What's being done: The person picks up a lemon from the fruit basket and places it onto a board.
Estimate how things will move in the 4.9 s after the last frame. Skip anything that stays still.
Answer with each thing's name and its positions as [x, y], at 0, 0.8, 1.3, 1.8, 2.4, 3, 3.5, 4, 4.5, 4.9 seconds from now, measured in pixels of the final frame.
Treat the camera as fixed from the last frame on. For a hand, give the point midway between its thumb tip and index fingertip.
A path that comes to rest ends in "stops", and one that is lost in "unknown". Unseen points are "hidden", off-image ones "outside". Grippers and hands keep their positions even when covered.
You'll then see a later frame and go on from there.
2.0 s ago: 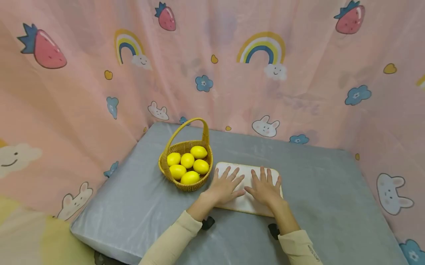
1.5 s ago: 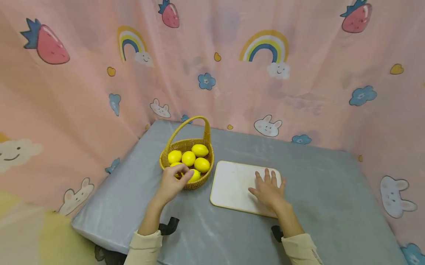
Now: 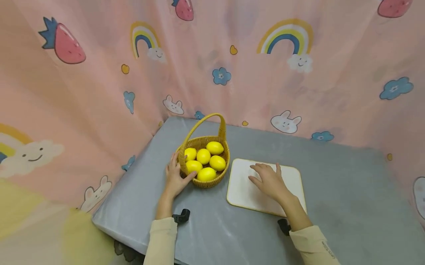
yellow lemon: [207, 174] [207, 174] [207, 174] [206, 175] [205, 174] [209, 167] [225, 162] [248, 164] [269, 167] [281, 170]
right hand: [255, 171] [219, 163] [209, 170] [209, 173] [208, 175] [210, 164] [226, 159] [250, 160] [272, 162] [285, 164]

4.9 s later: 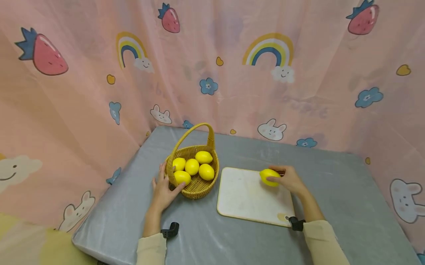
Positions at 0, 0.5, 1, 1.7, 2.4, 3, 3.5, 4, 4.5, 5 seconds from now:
yellow lemon: [270, 177] [278, 181] [281, 182] stops
right hand: [273, 171] [280, 175] [282, 175] [283, 174] [286, 170] [276, 163] [248, 161] [227, 162] [213, 164] [206, 168]

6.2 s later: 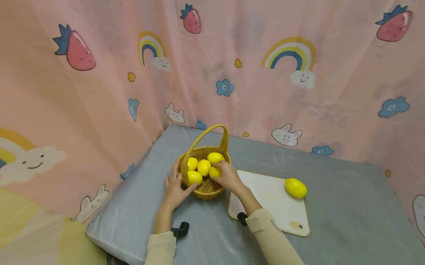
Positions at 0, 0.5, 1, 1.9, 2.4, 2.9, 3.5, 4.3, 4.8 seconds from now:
yellow lemon: [216, 172] [221, 168] [232, 164] [256, 171] [267, 179] [272, 186] stops
right hand: [218, 171] [224, 164] [235, 161] [259, 166] [270, 174] [275, 181] [275, 182] [275, 181] [275, 178]

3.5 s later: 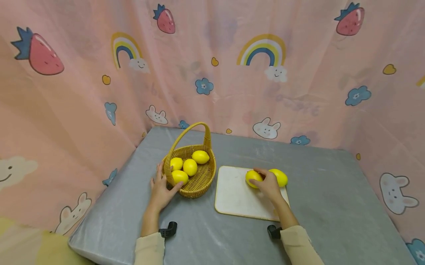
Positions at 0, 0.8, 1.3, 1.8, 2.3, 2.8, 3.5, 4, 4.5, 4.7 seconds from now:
right hand: [258, 174] [258, 173] [258, 170] [258, 168] [252, 163] [244, 162] [228, 160] [215, 158] [206, 157] [205, 157]

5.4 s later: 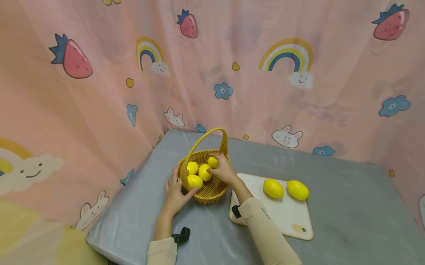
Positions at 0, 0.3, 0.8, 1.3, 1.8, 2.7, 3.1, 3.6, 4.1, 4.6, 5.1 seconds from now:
yellow lemon: [214, 162] [213, 163] [213, 173] [214, 183] [210, 188] [216, 172] [234, 166] [245, 173] [248, 178] [247, 184] [246, 185]
right hand: [215, 161] [214, 164] [216, 176] [216, 184] [213, 187] [218, 169] [237, 164] [248, 169] [252, 174] [250, 180] [250, 180]

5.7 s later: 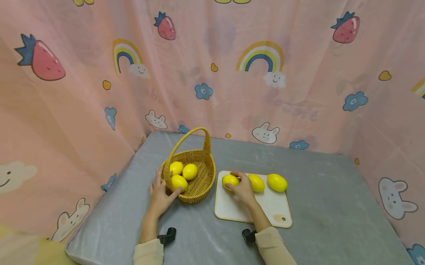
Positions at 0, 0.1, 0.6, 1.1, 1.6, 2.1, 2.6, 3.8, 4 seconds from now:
yellow lemon: [190, 172] [190, 172] [190, 172] [190, 172] [190, 172] [190, 172] [188, 171] [194, 182] [194, 183]
right hand: [234, 179] [234, 179] [234, 178] [236, 172] [225, 164] [201, 168] [190, 169] [196, 183] [197, 183]

